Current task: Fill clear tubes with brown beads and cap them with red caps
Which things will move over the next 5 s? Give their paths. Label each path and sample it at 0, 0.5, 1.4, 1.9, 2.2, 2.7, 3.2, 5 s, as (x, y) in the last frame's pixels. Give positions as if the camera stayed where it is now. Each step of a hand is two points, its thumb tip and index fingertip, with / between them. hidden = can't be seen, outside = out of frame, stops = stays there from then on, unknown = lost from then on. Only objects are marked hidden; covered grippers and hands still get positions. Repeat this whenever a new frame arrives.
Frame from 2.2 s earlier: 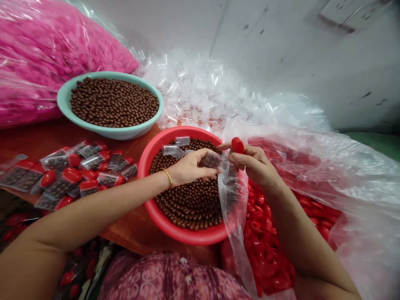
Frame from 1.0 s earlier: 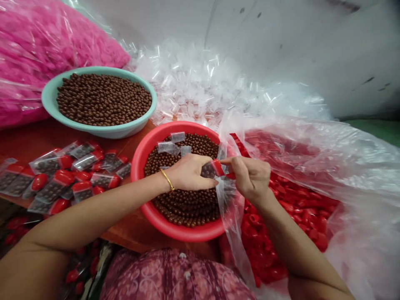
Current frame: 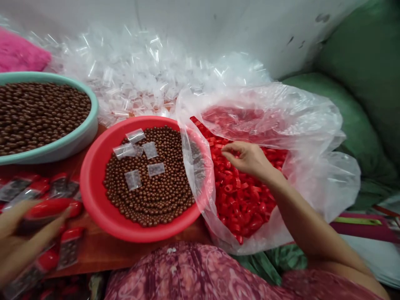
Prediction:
clear plastic tube: (156, 169) (156, 169) (163, 167) (165, 148) (168, 153) (166, 156) (165, 159) hidden
red cap: hidden hidden (239, 165) (240, 165) (244, 163) (195, 147) (169, 150) hidden
right hand: (220, 153)/(218, 153) (223, 164)/(225, 162) (233, 169)/(240, 164) (234, 170)/(239, 166) (239, 166)/(237, 163) (195, 148)/(190, 148) (173, 158)/(161, 145) (221, 163)/(222, 160)

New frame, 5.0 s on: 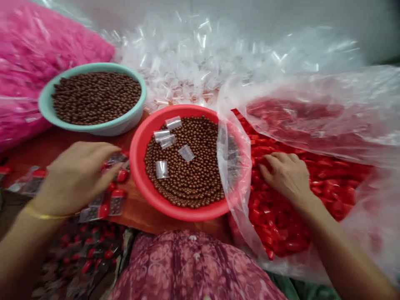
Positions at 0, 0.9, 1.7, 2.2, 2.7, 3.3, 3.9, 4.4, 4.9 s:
clear plastic tube: (186, 153) (184, 159) (202, 143) (207, 150) (204, 150) (204, 161) (207, 172) hidden hidden
red cap: hidden (275, 171) (283, 155) (226, 137) (211, 143) (208, 156) (212, 170) hidden hidden
right hand: (261, 163)/(262, 161) (265, 172)/(269, 169) (281, 155)/(274, 162) (229, 142)/(217, 140) (214, 152)/(203, 136) (209, 162)/(201, 153) (206, 135)/(189, 124) (247, 138)/(238, 138) (258, 154)/(262, 150)

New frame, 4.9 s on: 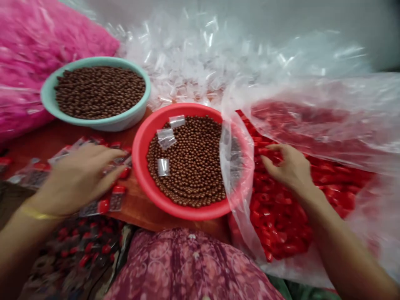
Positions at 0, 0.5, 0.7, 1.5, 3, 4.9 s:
clear plastic tube: (163, 167) (179, 165) (192, 155) (204, 143) (204, 152) hidden
red cap: hidden (275, 160) (273, 163) (263, 152) (211, 146) hidden
left hand: (124, 165)/(124, 157) (184, 166)/(170, 169) (194, 155)/(188, 161) (208, 152)/(209, 143) (209, 161)/(204, 157) unknown
right hand: (260, 156)/(264, 152) (266, 164)/(274, 156) (264, 165)/(272, 158) (266, 153)/(257, 156) (213, 154)/(204, 138) (280, 159)/(281, 155)

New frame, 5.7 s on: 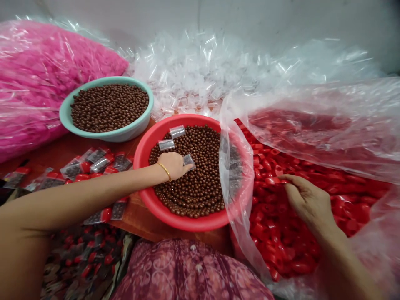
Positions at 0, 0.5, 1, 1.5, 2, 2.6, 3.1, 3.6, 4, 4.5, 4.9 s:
clear plastic tube: (188, 161) (189, 160) (195, 150) (204, 153) (205, 155) (186, 130) (199, 142) (199, 143) (200, 145) (199, 145) (198, 149)
red cap: (279, 175) (279, 182) (290, 184) (277, 163) (229, 143) (198, 165) (208, 122) (210, 129) (207, 136) (204, 137) (203, 144)
left hand: (193, 163)/(177, 164) (193, 160)/(186, 168) (202, 152)/(201, 151) (210, 162)/(207, 152) (212, 164)/(212, 154) (189, 140)/(189, 130) (200, 154)/(202, 142) (204, 154)/(204, 143) (205, 154)/(203, 146) (205, 153)/(201, 149) (208, 156)/(201, 155)
right hand: (286, 184)/(275, 179) (289, 187)/(278, 183) (291, 187)/(285, 184) (275, 175)/(264, 171) (227, 154)/(220, 151) (205, 164)/(207, 167) (198, 131)/(200, 136) (210, 129)/(209, 144) (210, 143)/(204, 135) (214, 143)/(206, 134) (212, 152)/(198, 141)

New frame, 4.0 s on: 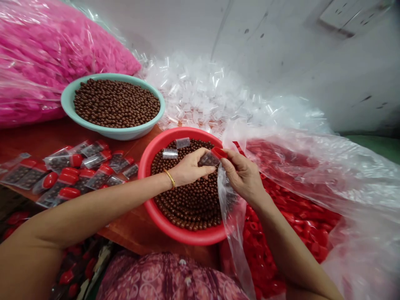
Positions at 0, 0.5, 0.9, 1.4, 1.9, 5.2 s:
clear plastic tube: (209, 159) (210, 159) (208, 162) (209, 173) (210, 177) hidden
red cap: (219, 152) (217, 153) (216, 159) (215, 172) (216, 177) hidden
left hand: (216, 169)/(214, 161) (217, 169)/(213, 164) (220, 172)/(213, 169) (207, 185)/(205, 180) (210, 189)/(206, 186) (179, 164)/(169, 167)
right hand: (223, 160)/(216, 151) (225, 160)/(219, 151) (223, 168)/(214, 157) (219, 183)/(213, 165) (223, 177)/(212, 168) (261, 205)/(258, 201)

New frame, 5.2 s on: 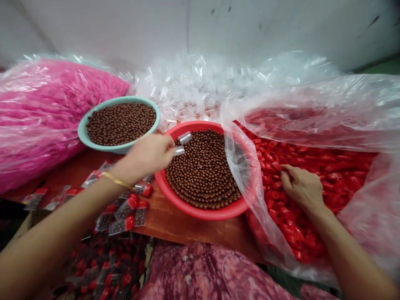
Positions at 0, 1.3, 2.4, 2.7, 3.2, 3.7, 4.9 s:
clear plastic tube: (179, 151) (210, 149) (210, 138) (215, 143) (208, 143) (206, 151) hidden
red cap: hidden hidden (278, 141) (227, 138) (215, 137) (213, 150) hidden
left hand: (185, 155)/(177, 161) (210, 157)/(209, 158) (217, 148)/(216, 144) (220, 153)/(221, 148) (216, 151)/(214, 148) (208, 158)/(206, 158) unknown
right hand: (280, 172)/(277, 170) (284, 174)/(281, 168) (277, 145)/(274, 151) (232, 139)/(223, 143) (221, 145)/(211, 133) (221, 158)/(207, 146) outside

